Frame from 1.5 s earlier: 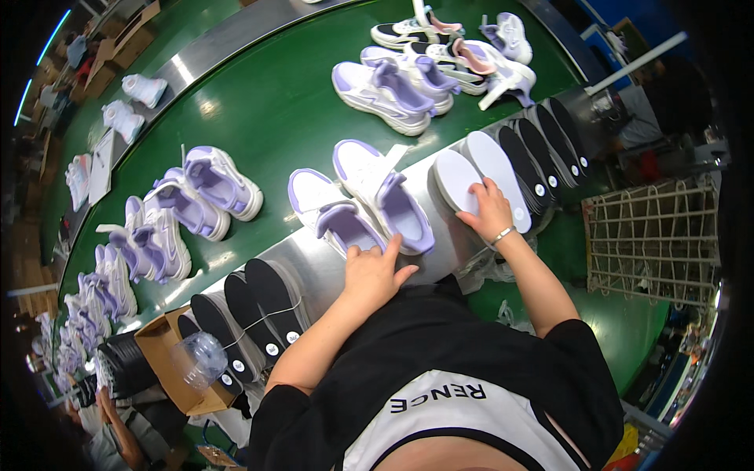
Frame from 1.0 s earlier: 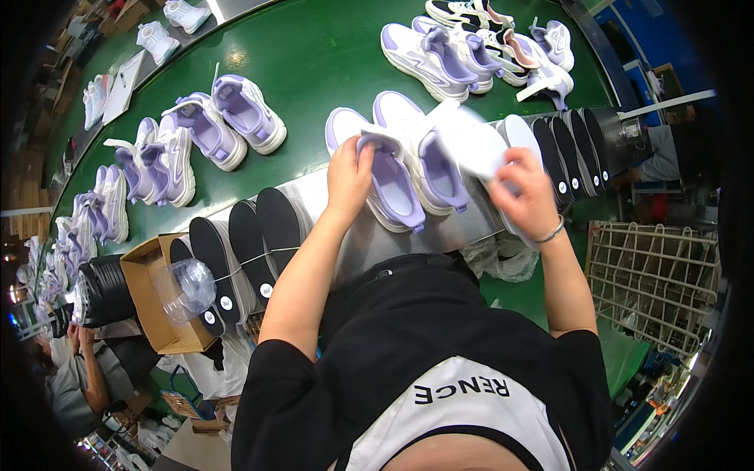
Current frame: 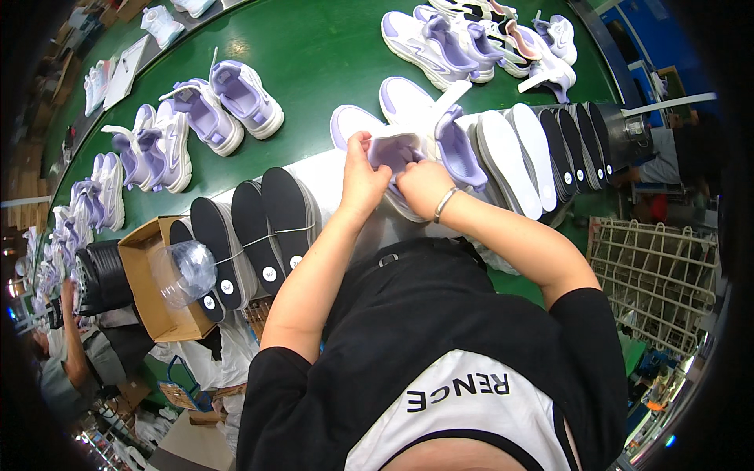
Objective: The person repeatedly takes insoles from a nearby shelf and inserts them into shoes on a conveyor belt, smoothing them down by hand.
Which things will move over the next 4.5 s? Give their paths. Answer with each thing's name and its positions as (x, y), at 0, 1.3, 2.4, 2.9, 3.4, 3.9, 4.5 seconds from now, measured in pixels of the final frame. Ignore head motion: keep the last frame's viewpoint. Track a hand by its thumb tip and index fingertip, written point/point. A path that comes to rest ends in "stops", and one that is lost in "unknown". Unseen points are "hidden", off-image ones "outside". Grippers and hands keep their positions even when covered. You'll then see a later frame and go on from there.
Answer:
white and purple sneaker: (377, 155) (394, 160) (388, 154) stops
white and purple sneaker: (434, 134) (434, 134) (438, 132) (439, 139) (454, 150) stops
white insole: (401, 165) (414, 177) (402, 174) stops
white insole: (535, 153) (535, 153) (535, 153) (535, 153) (552, 135) (488, 155) (483, 154)
left hand: (384, 165)/(367, 134) (398, 154)/(393, 142) (324, 185)/(324, 176) (325, 166)/(298, 132) (463, 133)/(446, 120) (468, 135)/(454, 127) (465, 136)/(453, 126)
right hand: (409, 191)/(412, 190) (426, 216)/(428, 204) (467, 165)/(465, 154) (499, 166)/(502, 155) (547, 158)/(559, 154) (485, 184)/(492, 183) (484, 180)/(483, 179)

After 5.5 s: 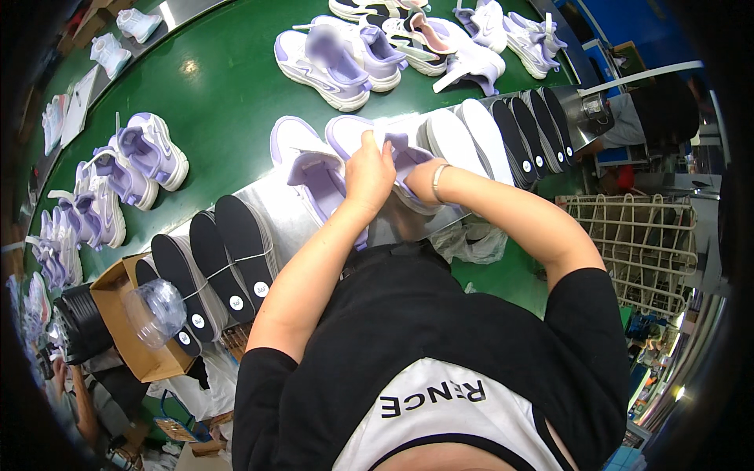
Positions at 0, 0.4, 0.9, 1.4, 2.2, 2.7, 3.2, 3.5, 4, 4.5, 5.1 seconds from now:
white and purple sneaker: (310, 174) (310, 174) (310, 174) (275, 155) (137, 150) stops
white and purple sneaker: (385, 162) (392, 165) (392, 165) (336, 156) (175, 127) stops
white insole: (324, 193) (324, 193) (324, 193) (288, 170) hidden hidden hidden hidden hidden hidden hidden
white insole: (404, 167) (414, 177) (419, 177) (354, 168) hidden hidden hidden hidden hidden hidden hidden
white insole: hidden hidden hidden hidden hidden hidden (497, 432) (486, 431) (492, 386) (495, 269) (432, 168)
white and purple sneaker: (322, 69) (322, 69) (322, 69) (322, 69) (295, 84) (235, 79) (235, 79) (235, 79) (235, 79) (235, 79) (251, 87)
left hand: (387, 144)/(374, 139) (389, 154)/(376, 146) (394, 166)/(373, 147) (336, 175)/(298, 138) (342, 111)/(330, 89) (349, 139)/(345, 115) (432, 272)/(439, 261) (440, 291)/(445, 279) (473, 318)/(472, 305) (495, 311)/(493, 302) (312, 129)/(290, 106)
right hand: (428, 194)/(425, 191) (432, 208)/(425, 199) (436, 213)/(431, 205) (366, 225)/(360, 208) (440, 231)/(438, 224) (469, 282)/(468, 280) (487, 417)/(487, 421) (476, 426)/(479, 431) (504, 437)/(503, 437) (506, 340)/(507, 326) (424, 216)/(430, 205)

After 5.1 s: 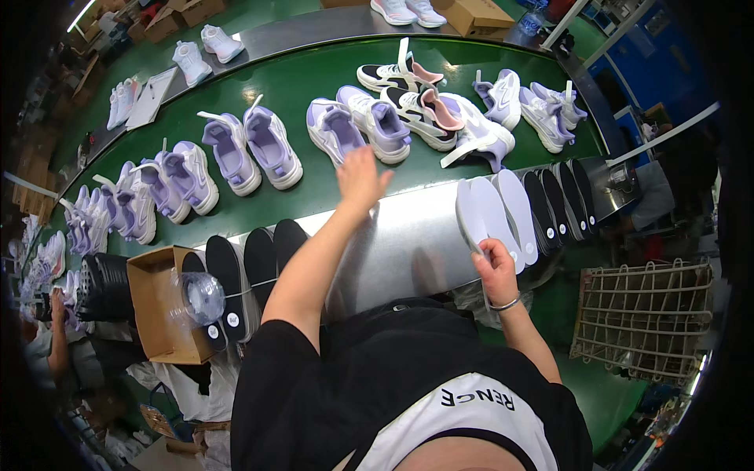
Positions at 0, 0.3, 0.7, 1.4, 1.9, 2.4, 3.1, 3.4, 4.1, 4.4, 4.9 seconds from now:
white insole: (483, 221) (460, 211) (446, 223) (420, 218) (413, 216) (418, 227) (427, 244) (425, 236) (342, 165) (331, 149) (331, 149)
white and purple sneaker: (336, 133) (359, 166) (389, 208) (395, 209) (394, 210) (399, 209) (406, 218) (406, 214) (331, 159) (320, 144) (320, 144)
white and purple sneaker: (477, 132) (477, 132) (477, 132) (477, 132) (477, 132) (477, 132) (477, 132) (477, 132) (469, 128) (457, 125) (460, 107)
left hand: (391, 179)/(378, 157) (400, 196)/(387, 192) (409, 240)/(393, 225) (398, 191)/(389, 189) (399, 216)/(396, 192) (405, 214)/(401, 190) (402, 227)/(400, 205) (404, 227)/(402, 206) (319, 153)/(306, 139) (400, 159)/(391, 132) (421, 124)/(420, 107)
right hand: (473, 259)/(478, 251) (463, 239)/(467, 230) (471, 244)/(477, 238) (442, 243)/(444, 232) (417, 236)/(417, 235) (420, 234)/(419, 232) (444, 230)/(437, 224) (445, 262)/(438, 247) (479, 160)/(478, 139) (478, 157)/(477, 127) (468, 118)/(467, 119)

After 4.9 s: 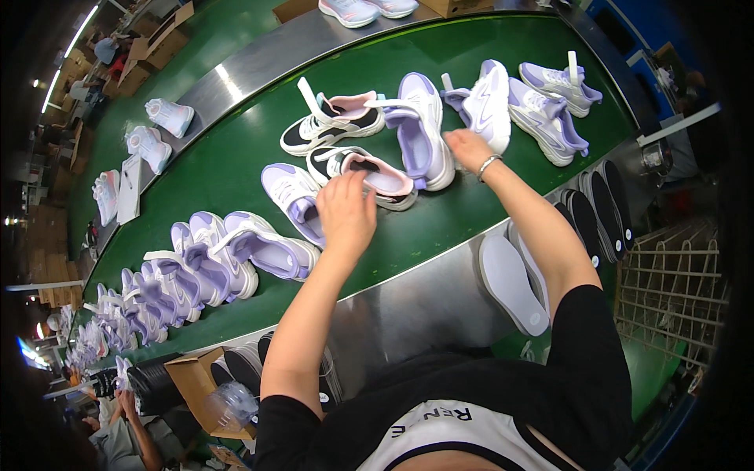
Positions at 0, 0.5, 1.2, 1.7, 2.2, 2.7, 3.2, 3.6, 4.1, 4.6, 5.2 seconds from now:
white and purple sneaker: (485, 106) (487, 105) (364, 166) stops
black, white and pink sneaker: (371, 177) (369, 163) (401, 316) (394, 304) (426, 365) hidden hidden hidden hidden hidden hidden
black, white and pink sneaker: (332, 125) (327, 130) (441, 291) (448, 315) (391, 358) stops
black insole: hidden hidden hidden hidden (556, 462) (556, 462) (558, 464) (582, 444) (570, 417) stops
left hand: (371, 194)/(362, 173) (352, 135)/(350, 127) (422, 322)/(435, 311) (398, 308)/(395, 291) (458, 357)/(460, 358) (527, 394)/(545, 384) (566, 410)/(576, 401) (572, 435)/(568, 433) (561, 417)/(558, 412) stops
right hand: (444, 142)/(446, 138) (505, 146)/(507, 132) (447, 277)/(442, 269) (442, 295)/(435, 293) (520, 363)/(526, 354) (551, 448)/(552, 451) (548, 460)/(546, 460) (562, 456)/(566, 454) (527, 462)/(523, 466) (527, 464)/(518, 470) outside

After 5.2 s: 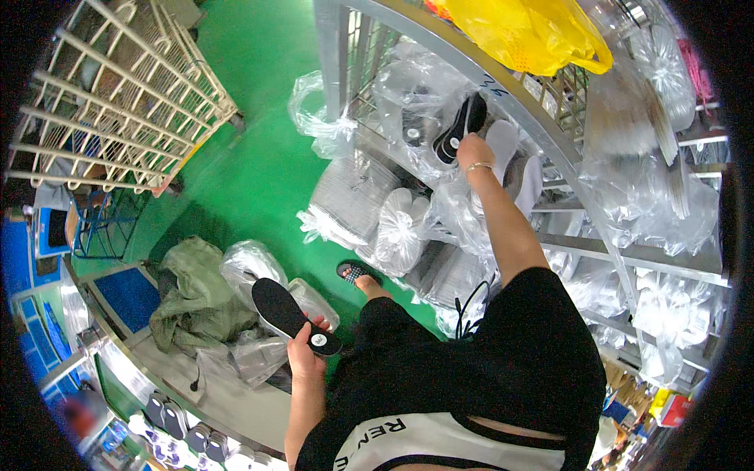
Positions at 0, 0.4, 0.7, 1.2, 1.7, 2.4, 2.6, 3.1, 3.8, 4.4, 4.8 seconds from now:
black insole: (293, 316) (288, 351) (290, 449) outside outside outside outside outside outside outside outside
black insole: (464, 124) (287, 356) (283, 456) outside outside outside outside outside outside outside (264, 467)
left hand: (306, 325)/(306, 315) (313, 351)/(322, 339) (315, 446)/(305, 441) outside outside outside outside outside outside outside outside
right hand: (459, 141)/(465, 144) (350, 357)/(354, 352) (321, 449)/(306, 437) outside outside outside outside outside outside outside (270, 464)/(251, 463)

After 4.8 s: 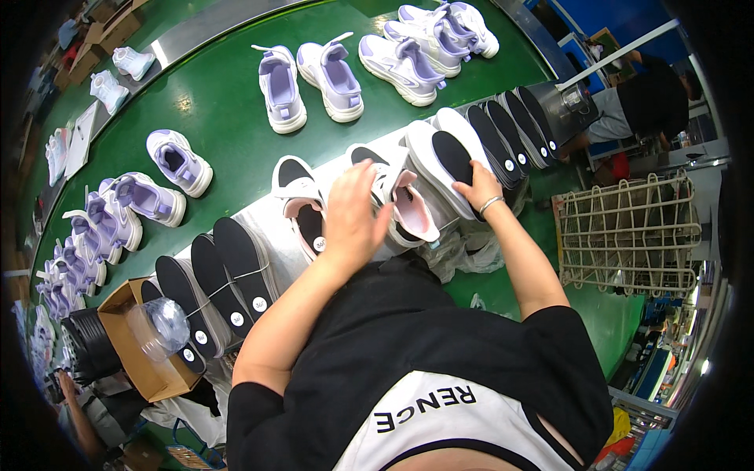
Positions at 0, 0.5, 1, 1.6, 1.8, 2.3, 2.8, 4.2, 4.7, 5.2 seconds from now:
black, white and pink sneaker: (302, 206) (302, 206) (302, 206) (302, 206) (302, 206) (302, 206) (302, 206) (302, 206) (302, 206) (305, 185)
black, white and pink sneaker: (397, 198) (390, 195) (391, 196) (391, 192) (392, 192) (393, 191) (398, 201) (404, 189) (406, 191) (354, 175)
black insole: (311, 227) (311, 227) (311, 227) (311, 227) (311, 227) (311, 227) (311, 227) (311, 227) (311, 227) (321, 196)
black insole: (456, 164) (459, 230) (416, 208) (404, 194) (405, 194) (411, 195) (414, 212) (421, 192) (425, 198) (368, 192)
left hand: (379, 203)/(364, 169) (391, 173)/(379, 172) (384, 173)/(374, 172) (388, 177)/(381, 170) (389, 176)/(382, 169) (391, 174)/(382, 170) (379, 193)/(373, 186) (404, 177)/(397, 171) (408, 179)/(394, 170) (363, 201)/(331, 166)
right hand: (456, 179)/(474, 158) (460, 215)/(460, 227) (432, 237)/(440, 218) (410, 211)/(407, 207) (417, 219)/(413, 215) (428, 222)/(423, 216) (452, 179)/(443, 169) (424, 212)/(425, 212) (446, 229)/(438, 219) (384, 237)/(379, 223)

